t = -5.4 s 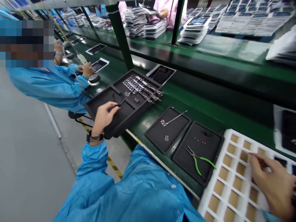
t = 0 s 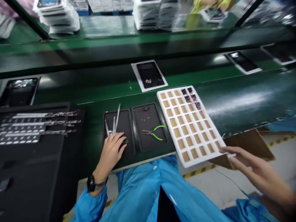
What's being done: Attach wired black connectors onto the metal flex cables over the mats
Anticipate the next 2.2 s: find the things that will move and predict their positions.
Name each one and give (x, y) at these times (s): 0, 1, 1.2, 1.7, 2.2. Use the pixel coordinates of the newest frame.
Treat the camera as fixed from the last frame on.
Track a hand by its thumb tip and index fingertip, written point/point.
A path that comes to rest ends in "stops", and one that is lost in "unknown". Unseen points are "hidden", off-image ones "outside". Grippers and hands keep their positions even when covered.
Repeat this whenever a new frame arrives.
left hand: (124, 144)/(128, 140) (112, 148)/(111, 143) (111, 147)/(111, 147) (108, 139)/(109, 138) (107, 142)/(108, 143)
right hand: (219, 157)/(210, 150) (129, 137)/(127, 131) (129, 136)/(129, 133) (129, 136)/(131, 134) (130, 136)/(128, 133)

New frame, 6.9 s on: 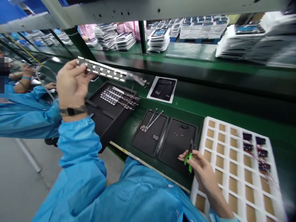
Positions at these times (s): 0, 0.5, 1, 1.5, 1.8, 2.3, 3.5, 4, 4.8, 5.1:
green-handled pliers: (190, 157) (190, 151) (192, 147) (179, 148) (179, 148) (177, 148) (177, 150) (178, 149) (180, 143) (179, 144)
circuit board panel with flex cables: (103, 70) (188, 142) (179, 143) (172, 126) (172, 127) (172, 126) (173, 127) (173, 123) stops
left hand: (90, 70)/(85, 64) (175, 142)/(175, 133) (183, 144)/(179, 142) (174, 121)/(170, 123) (173, 122)/(171, 124) (174, 125)/(171, 123) (176, 125)/(172, 126) (176, 124)/(172, 123) (178, 128)/(175, 128) (177, 127)/(173, 128)
right hand: (189, 158)/(188, 153) (199, 147)/(194, 146) (186, 142)/(186, 144) (179, 150)/(174, 149) (179, 149)/(174, 150) (177, 148)/(172, 149) (177, 149)/(172, 153) (177, 148)/(176, 147) (180, 144)/(176, 147) (179, 145)/(175, 144)

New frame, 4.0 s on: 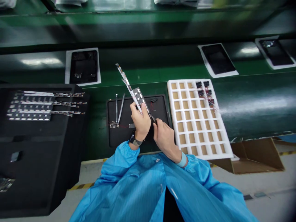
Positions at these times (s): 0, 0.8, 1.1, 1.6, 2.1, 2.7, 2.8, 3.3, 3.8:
green-handled pliers: (155, 124) (155, 119) (154, 120) (154, 120) (155, 116) stops
left hand: (143, 103)/(139, 103) (146, 106)/(144, 107) (145, 106)/(143, 107) (145, 107)/(142, 108) (147, 109)/(146, 111) (148, 110)/(146, 114) (148, 110)/(145, 115) (147, 104)/(147, 112) (147, 106)/(147, 113)
right hand: (154, 124)/(153, 122) (154, 121)/(152, 125) (154, 121)/(151, 122) (154, 120)/(152, 119) (154, 116)/(151, 117) (154, 117)/(150, 118) (154, 117)/(150, 118) (153, 118)/(150, 118) (153, 116)/(151, 115)

